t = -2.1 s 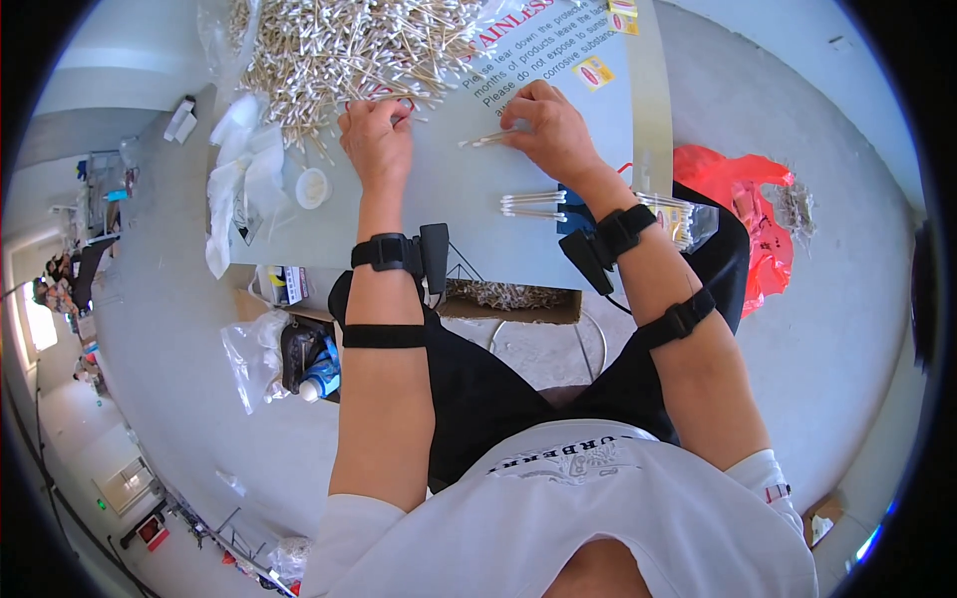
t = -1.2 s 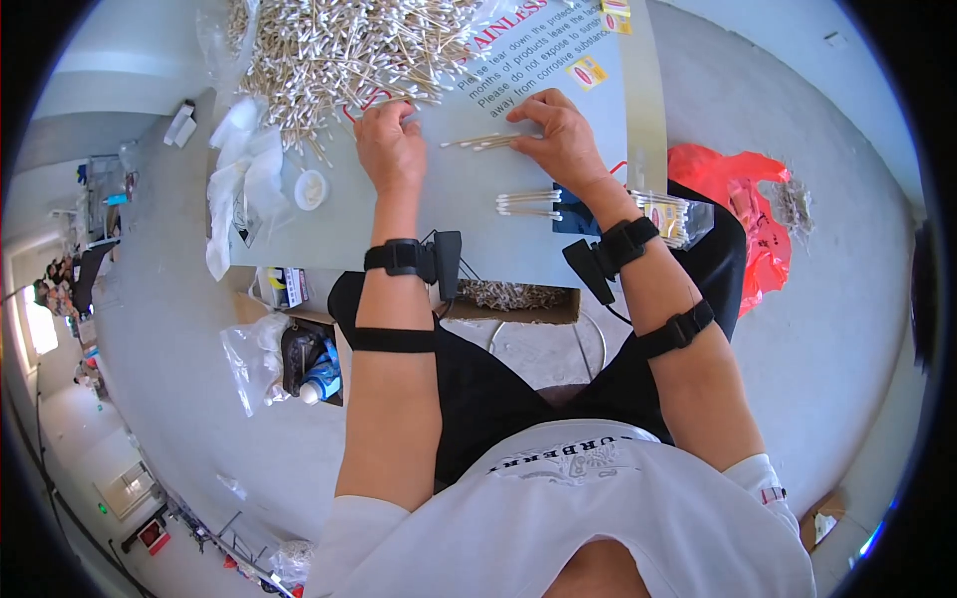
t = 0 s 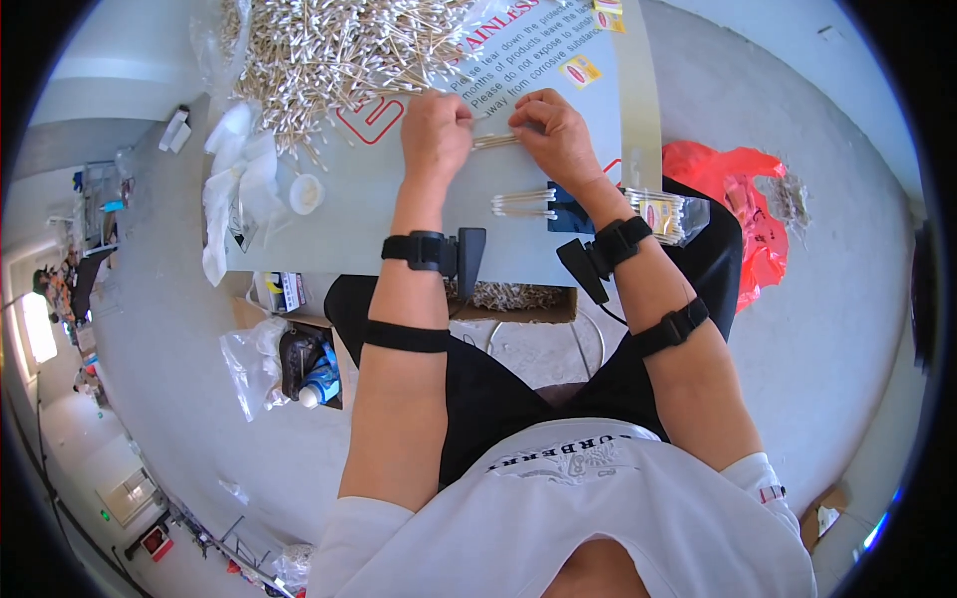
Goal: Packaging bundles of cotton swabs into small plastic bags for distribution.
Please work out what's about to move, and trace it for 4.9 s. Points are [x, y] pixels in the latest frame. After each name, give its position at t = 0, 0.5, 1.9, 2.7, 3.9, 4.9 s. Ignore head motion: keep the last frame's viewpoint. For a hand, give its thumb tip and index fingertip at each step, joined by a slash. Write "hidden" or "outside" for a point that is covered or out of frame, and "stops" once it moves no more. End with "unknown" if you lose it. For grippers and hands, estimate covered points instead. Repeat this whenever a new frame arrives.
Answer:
bundle of wooden cotton swabs: [525, 203] [519, 193] [531, 191] [546, 201] stops
left hand: [464, 121]/[463, 120] [475, 152]/[472, 131] [539, 227]/[527, 161] [515, 167]/[498, 132] [400, 111]/[396, 92] [456, 118]/[459, 103]
right hand: [517, 129]/[512, 124] [555, 155]/[550, 135] [559, 157]/[548, 143] [576, 171]/[566, 154] [508, 109]/[516, 103] [538, 148]/[542, 145]

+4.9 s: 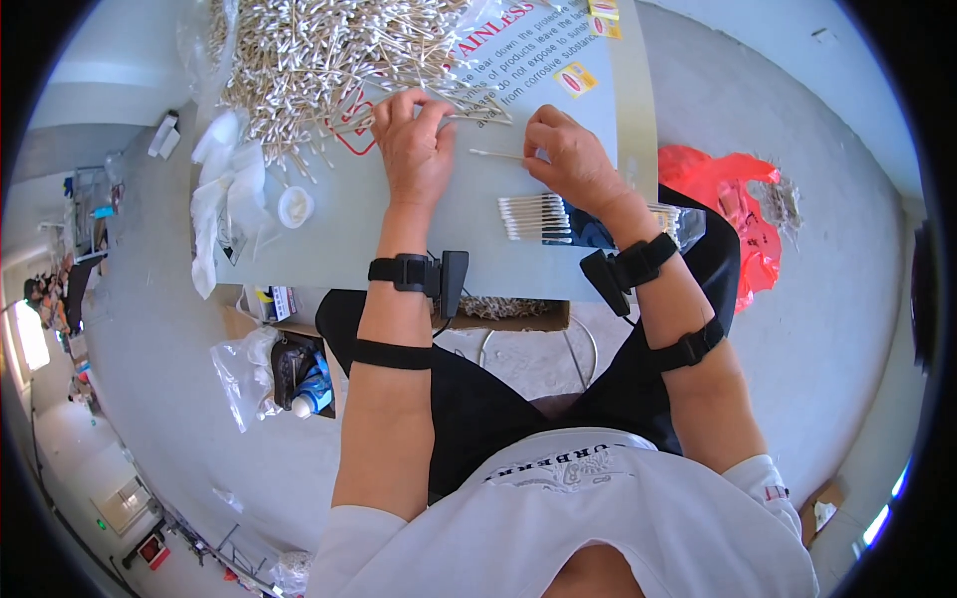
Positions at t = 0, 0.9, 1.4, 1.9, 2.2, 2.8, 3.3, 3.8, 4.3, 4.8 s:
bundle of wooden cotton swabs: [535, 218] [538, 209] [539, 205] [543, 216] [541, 213] [541, 205] [541, 203] [541, 201] [544, 214] [553, 205]
left hand: [449, 127]/[452, 112] [543, 222]/[521, 169] [549, 222]/[526, 164] [517, 192]/[494, 153] [533, 229]/[522, 167] [533, 238]/[529, 178] unknown
right hand: [532, 158]/[537, 155] [587, 198]/[576, 172] [558, 183]/[554, 171] [586, 193]/[584, 165] [575, 232]/[569, 181] [576, 245]/[576, 232] [569, 266]/[556, 243] [566, 323]/[565, 316] [588, 195]/[588, 168] [574, 233]/[575, 186]

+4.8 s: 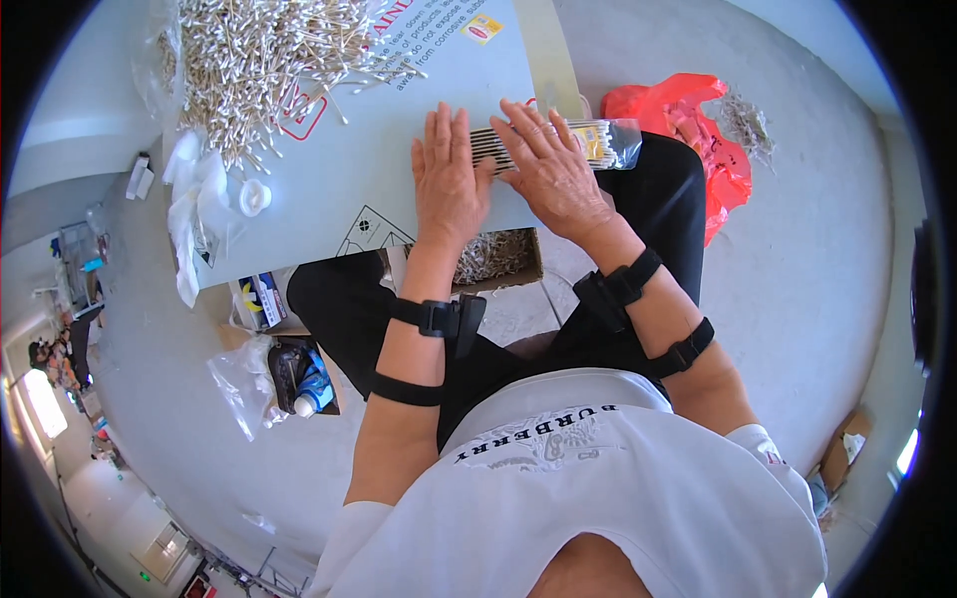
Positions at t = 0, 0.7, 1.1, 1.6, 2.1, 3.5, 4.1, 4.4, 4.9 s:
clear plastic swab bag with yellow label: [603, 144] [578, 144] [571, 144] [576, 148] [581, 144] stops
bundle of wooden cotton swabs: [487, 148] [511, 149] [544, 145] [538, 148] [549, 148] [537, 148] [562, 149] hidden hidden
left hand: [493, 157]/[459, 110] [523, 182]/[497, 122] [559, 178]/[537, 117] [518, 119]/[503, 90] [535, 116]/[534, 98] [515, 115]/[502, 85] [527, 113]/[523, 89] [600, 146]/[565, 99] [365, 112]/[342, 103]
right hand: [510, 167]/[498, 122] [572, 146]/[581, 105] [568, 149]/[574, 108] [595, 114]/[584, 120] [592, 115]/[582, 123] [604, 113]/[583, 122] [613, 119]/[592, 120] [597, 120]/[590, 143] [628, 104]/[644, 99]

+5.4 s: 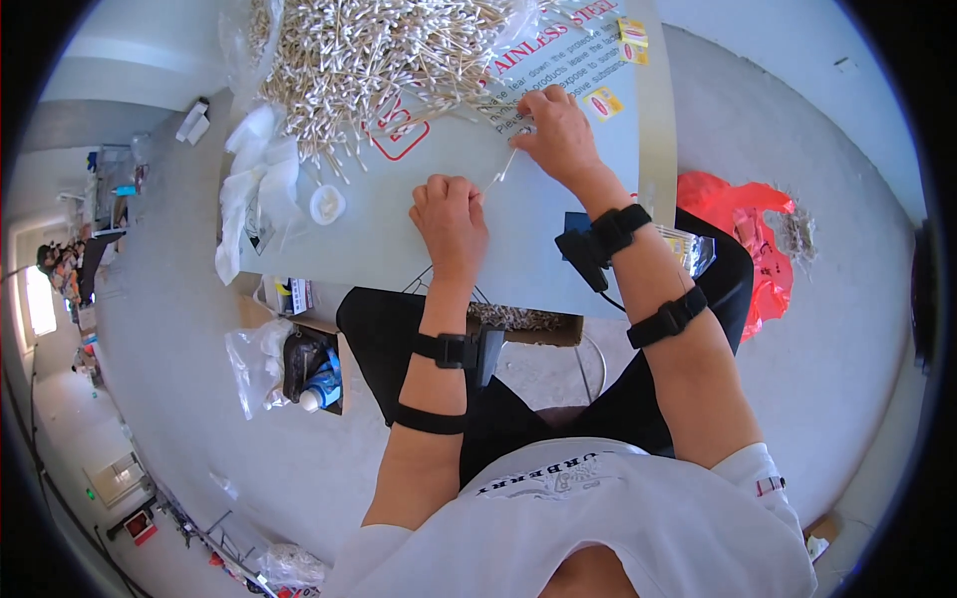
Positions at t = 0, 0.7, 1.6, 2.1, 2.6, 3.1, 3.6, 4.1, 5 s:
bundle of wooden cotton swabs: [505, 164] [529, 176] [521, 216] [521, 216] [524, 208] [515, 227] [513, 223] [504, 227] [531, 225]
left hand: [475, 201]/[473, 195] [516, 195]/[506, 159] [456, 159]/[458, 136] [451, 140]/[450, 123] [420, 138]/[413, 119] [466, 137]/[462, 132] [484, 134]/[477, 134] [416, 89]/[409, 89] [499, 240]/[496, 212]
right hand: [521, 129]/[524, 113] [570, 175]/[575, 168] [530, 198]/[533, 171] [499, 124]/[500, 121] [550, 207]/[553, 191] [547, 224]/[555, 219] [539, 222]/[545, 203] [533, 218]/[536, 191] [559, 253]/[565, 235]

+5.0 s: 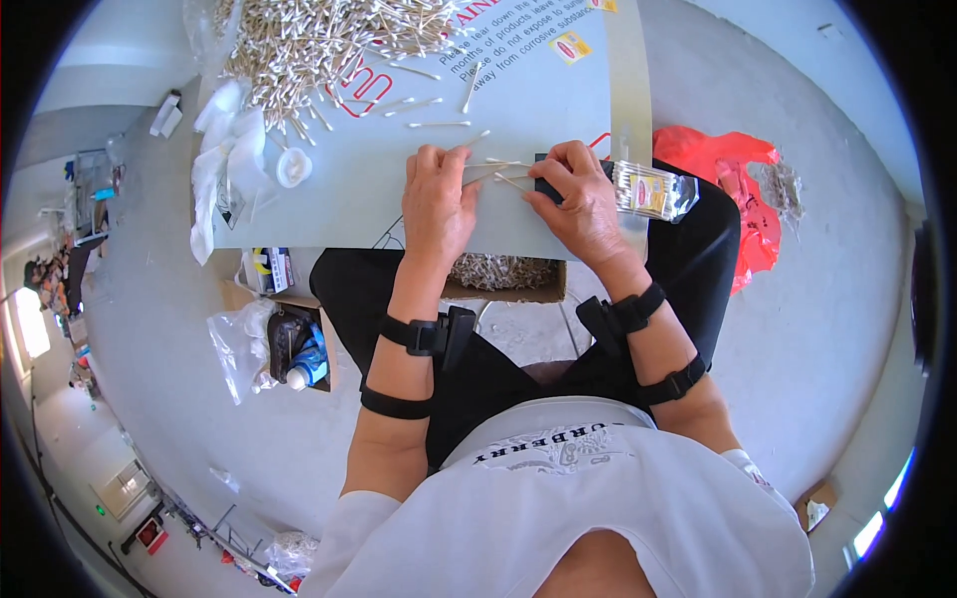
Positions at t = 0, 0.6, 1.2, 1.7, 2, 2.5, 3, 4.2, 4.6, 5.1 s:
bundle of wooden cotton swabs: [504, 172] [507, 173] [516, 175] [504, 181] [507, 188] [507, 187] [516, 189] stops
left hand: [472, 189]/[467, 160] [470, 181]/[472, 173] [489, 179]/[489, 174] [484, 184]/[484, 165] [435, 148]/[415, 104] [401, 113]/[398, 107] [449, 157]/[436, 134] [393, 75]/[392, 70] [369, 89]/[364, 83] [427, 100]/[422, 93]
right hand: [534, 199]/[539, 179] [533, 201]/[539, 190] [539, 202]/[553, 183] [520, 197]/[526, 171] [524, 198]/[531, 180] [522, 199]/[533, 179] [494, 96]/[483, 82] [530, 136]/[532, 131] [529, 135]/[530, 133] [520, 153]/[526, 140]

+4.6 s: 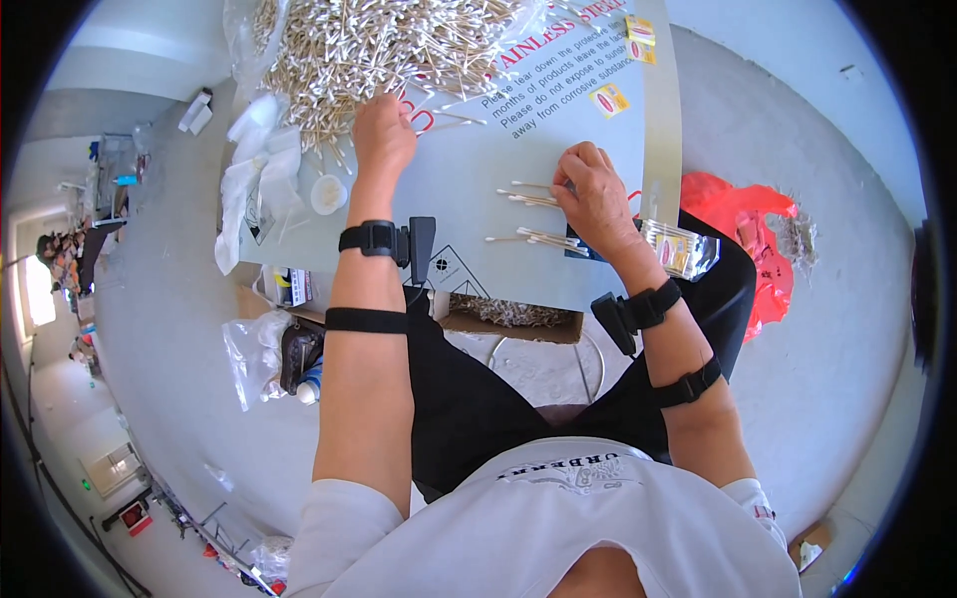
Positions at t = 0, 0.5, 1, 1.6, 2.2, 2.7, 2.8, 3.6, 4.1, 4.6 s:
bundle of wooden cotton swabs: [546, 238] [546, 238] [560, 222] [564, 194] [551, 198] [550, 194] [553, 199] hidden hidden hidden
left hand: [409, 120]/[405, 113] [467, 138]/[463, 131] [565, 245]/[549, 189] [575, 217]/[546, 156] [515, 169]/[499, 137] [536, 207]/[531, 164] [546, 220]/[538, 172] unknown
right hand: [564, 186]/[565, 184] [554, 203]/[561, 191] [602, 213]/[602, 196] [598, 216]/[594, 188] [585, 169]/[589, 147] [575, 185]/[576, 185] [577, 192]/[580, 190] [571, 166]/[575, 162] [567, 160]/[573, 159] [567, 166]/[565, 165]

